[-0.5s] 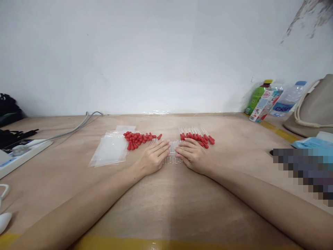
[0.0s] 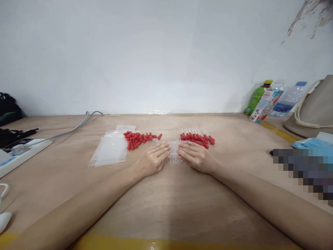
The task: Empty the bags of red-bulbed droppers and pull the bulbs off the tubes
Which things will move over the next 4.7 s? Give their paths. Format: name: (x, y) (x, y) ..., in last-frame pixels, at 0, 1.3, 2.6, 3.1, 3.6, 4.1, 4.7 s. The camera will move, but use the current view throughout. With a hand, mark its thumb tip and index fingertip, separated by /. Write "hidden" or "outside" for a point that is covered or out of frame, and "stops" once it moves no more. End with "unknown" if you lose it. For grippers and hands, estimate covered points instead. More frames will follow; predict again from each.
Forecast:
red rubber bulb: (181, 156) (211, 139) hidden hidden hidden hidden hidden
clear dropper tube: (172, 154) (153, 145) hidden hidden hidden hidden hidden
red rubber bulb: hidden hidden (212, 141) (207, 130) (179, 150) (179, 153) (197, 145)
clear dropper tube: hidden hidden (206, 133) (197, 121) (170, 150) (171, 152) (158, 146)
left hand: (168, 156)/(172, 153) (153, 147)/(157, 145) (163, 156)/(161, 145) (156, 146)/(158, 136) (167, 153)/(171, 148) (169, 154)/(172, 151) (155, 149)/(160, 145)
right hand: (181, 157)/(177, 153) (208, 141)/(206, 140) (210, 137)/(214, 142) (207, 130)/(209, 129) (180, 150)/(178, 149) (177, 155)/(174, 151) (194, 146)/(190, 143)

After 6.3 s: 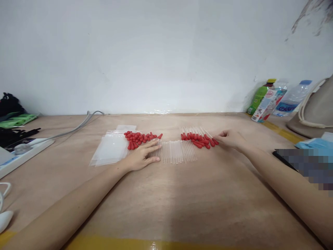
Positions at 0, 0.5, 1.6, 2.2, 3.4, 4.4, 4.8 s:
red rubber bulb: (216, 141) (215, 131) (180, 154) (182, 156) (213, 130) (215, 140) hidden
clear dropper tube: (209, 134) (211, 121) (172, 154) (172, 156) (149, 139) (151, 147) hidden
left hand: (158, 159)/(162, 146) (158, 151)/(159, 138) (169, 155)/(173, 152) (169, 158)/(173, 155) (147, 144)/(151, 139) (156, 150)/(156, 142) (151, 144)/(149, 144)
right hand: (213, 137)/(218, 141) (213, 129)/(214, 134) (177, 156)/(175, 153) (183, 157)/(177, 154) (210, 130)/(211, 129) (212, 136)/(212, 139) (205, 135)/(209, 141)

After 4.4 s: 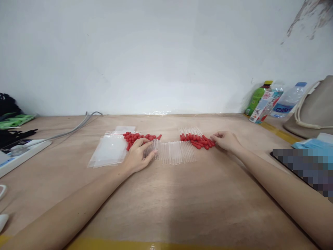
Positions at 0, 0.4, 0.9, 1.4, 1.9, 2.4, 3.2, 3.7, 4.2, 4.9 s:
red rubber bulb: hidden (209, 137) (208, 135) (196, 131) (179, 154) (179, 156) (218, 130) (212, 135) (212, 139) hidden
clear dropper tube: hidden (202, 132) (202, 129) (186, 130) (169, 154) (170, 156) (149, 139) (149, 147) (149, 150) hidden
left hand: (155, 151)/(155, 143) (150, 145)/(148, 145) (151, 145)/(150, 145) (154, 147)/(154, 136) (168, 155)/(170, 152) (169, 158)/(172, 158) (146, 144)/(151, 140) (148, 150)/(151, 151) (153, 149)/(154, 146) (148, 142)/(149, 144)
right hand: (210, 137)/(211, 139) (204, 136)/(208, 141) (206, 133)/(207, 138) (196, 135)/(194, 131) (178, 156)/(176, 151) (177, 158)/(174, 156) (215, 129)/(218, 129) (211, 135)/(214, 134) (210, 133)/(211, 138) unknown

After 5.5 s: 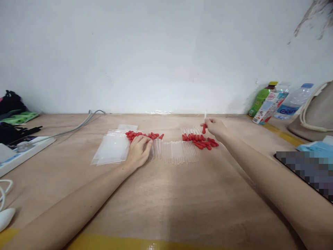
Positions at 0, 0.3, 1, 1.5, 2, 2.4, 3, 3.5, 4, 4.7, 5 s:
red rubber bulb: (204, 128) (190, 150) (181, 158) (182, 161) (184, 162) (184, 161) (204, 137) (217, 133) (212, 139) hidden hidden
clear dropper tube: (205, 117) (178, 148) (172, 157) (173, 159) (174, 161) (173, 160) (152, 139) (149, 148) (149, 150) hidden hidden
left hand: (151, 142)/(152, 143) (158, 148)/(161, 137) (171, 159)/(175, 154) (170, 161)/(175, 158) (169, 162)/(174, 160) (165, 161)/(169, 158) (147, 142)/(148, 141) (150, 149)/(150, 149) (155, 153)/(152, 148) (156, 149)/(158, 146) (157, 149)/(159, 146)
right hand: (204, 121)/(202, 126) (187, 149)/(184, 146) (180, 159)/(177, 157) (184, 161)/(176, 156) (184, 163)/(180, 161) (188, 161)/(181, 157) (207, 137)/(202, 134) (216, 133)/(217, 133) (210, 136)/(211, 139) (203, 135)/(206, 137) (199, 130)/(205, 132)

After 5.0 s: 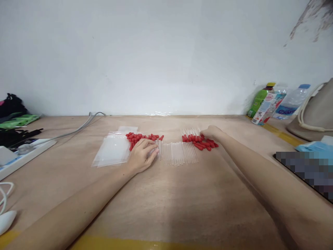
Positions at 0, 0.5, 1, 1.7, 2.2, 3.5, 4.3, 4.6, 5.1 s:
red rubber bulb: (202, 137) (188, 146) (183, 157) (181, 161) (183, 162) (208, 139) hidden hidden hidden
clear dropper tube: (200, 131) (178, 144) (174, 157) (174, 160) (174, 161) (160, 153) hidden hidden hidden
red rubber bulb: hidden hidden hidden hidden hidden hidden (200, 138) (200, 136) (202, 126)
clear dropper tube: hidden hidden hidden hidden hidden hidden (197, 132) (197, 131) (196, 121)
left hand: (157, 151)/(159, 147) (159, 150)/(159, 135) (173, 158)/(175, 156) (172, 162)/(176, 161) (171, 163)/(174, 162) (168, 161)/(170, 148) (173, 165)/(168, 139) (173, 167)/(166, 137) (180, 163)/(170, 139)
right hand: (199, 131)/(204, 133) (187, 146)/(185, 142) (180, 160)/(177, 153) (181, 162)/(177, 160) (186, 164)/(179, 161) (207, 138)/(210, 137) (198, 141)/(200, 136) (200, 138)/(199, 137) (206, 127)/(203, 127)

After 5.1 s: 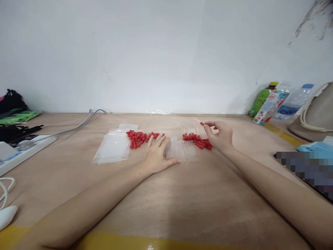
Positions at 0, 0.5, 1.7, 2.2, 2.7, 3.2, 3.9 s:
red rubber bulb: (203, 125) (182, 154) (183, 158) (200, 145) (215, 130) (211, 138) hidden
clear dropper tube: (197, 120) (173, 151) (175, 158) (166, 146) (163, 146) (165, 148) hidden
left hand: (180, 162)/(171, 138) (168, 154)/(172, 147) (172, 160)/(175, 158) (160, 150)/(164, 146) (162, 144)/(168, 136) (171, 154)/(172, 140) (186, 166)/(179, 139)
right hand: (207, 126)/(204, 126) (192, 156)/(186, 156) (183, 159)/(178, 157) (200, 142)/(197, 137) (215, 130)/(214, 130) (209, 135)/(211, 137) (193, 138)/(194, 134)

